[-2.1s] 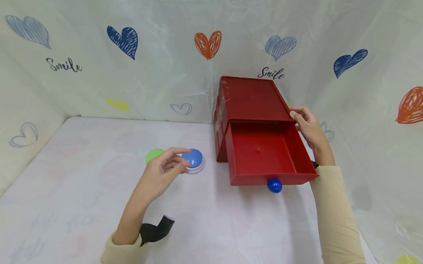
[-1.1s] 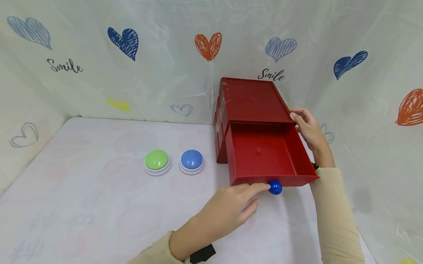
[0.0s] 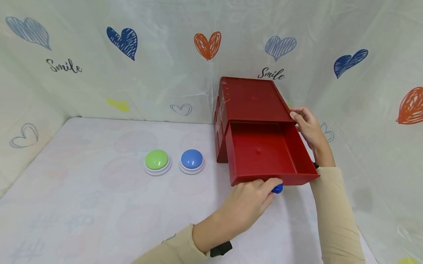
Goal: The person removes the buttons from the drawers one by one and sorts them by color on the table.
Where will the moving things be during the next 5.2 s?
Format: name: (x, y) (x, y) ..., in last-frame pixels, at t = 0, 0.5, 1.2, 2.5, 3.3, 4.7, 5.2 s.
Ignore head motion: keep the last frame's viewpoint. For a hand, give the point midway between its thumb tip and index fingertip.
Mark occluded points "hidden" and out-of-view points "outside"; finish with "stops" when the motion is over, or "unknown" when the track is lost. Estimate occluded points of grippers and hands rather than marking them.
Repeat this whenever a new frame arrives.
red drawer with blue knob: (268, 155) (268, 153) (266, 147) (264, 141) (262, 134) (258, 129) (259, 128)
left hand: (278, 193) (278, 188) (273, 171) (269, 157) (265, 142) (262, 133) (262, 132)
right hand: (290, 111) (290, 111) (290, 110) (289, 110) (289, 110) (279, 98) (280, 99)

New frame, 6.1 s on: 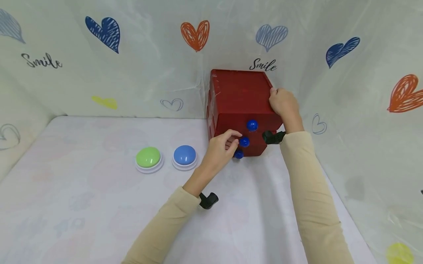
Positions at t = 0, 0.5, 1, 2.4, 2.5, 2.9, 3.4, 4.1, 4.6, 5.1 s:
red drawer with blue knob: (245, 140) (245, 141) (244, 142) (247, 149) (247, 150) (248, 152) (249, 155) (250, 157) (251, 157) (252, 161)
left hand: (239, 139) (247, 143) (247, 145) (251, 162) (251, 163) (253, 168) (254, 175) (256, 181) (257, 184) (259, 194)

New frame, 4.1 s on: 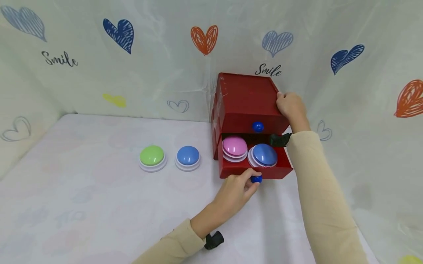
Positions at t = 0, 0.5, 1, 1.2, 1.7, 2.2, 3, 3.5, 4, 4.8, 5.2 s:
large pink button: (235, 148) (235, 148) (235, 148) (235, 148) (235, 148) (235, 148) (235, 148) (235, 148) (235, 148) (234, 157) (235, 157)
left hand: (260, 182) (261, 185) (263, 195) (264, 197) (265, 201) (264, 202) (252, 178) (240, 159) stops

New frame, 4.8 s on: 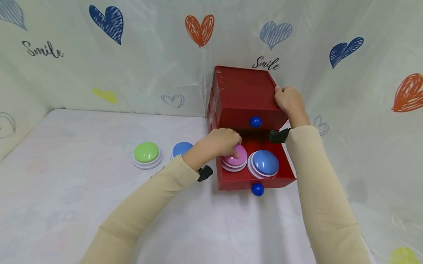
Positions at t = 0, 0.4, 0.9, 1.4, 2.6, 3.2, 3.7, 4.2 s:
large pink button: (234, 157) (234, 157) (234, 157) (234, 157) (238, 162) (239, 167) (243, 156) (229, 148)
left hand: (237, 152) (235, 154) (235, 154) (236, 154) (242, 160) (242, 165) (242, 150) (224, 141)

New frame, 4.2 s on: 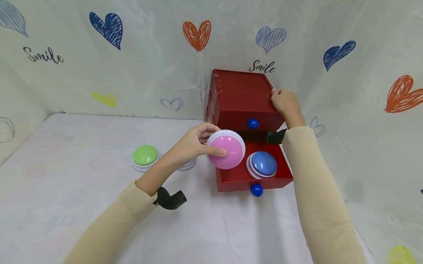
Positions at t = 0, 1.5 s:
large pink button: (226, 149) (142, 158)
left hand: (221, 143) (131, 156)

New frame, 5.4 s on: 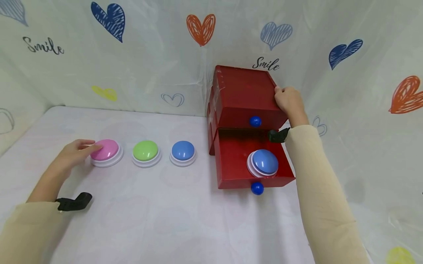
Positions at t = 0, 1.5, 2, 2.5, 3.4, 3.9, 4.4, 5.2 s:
left hand: (89, 144) (195, 139) (230, 142) (251, 151) (257, 155) (258, 159) (260, 162) (261, 162)

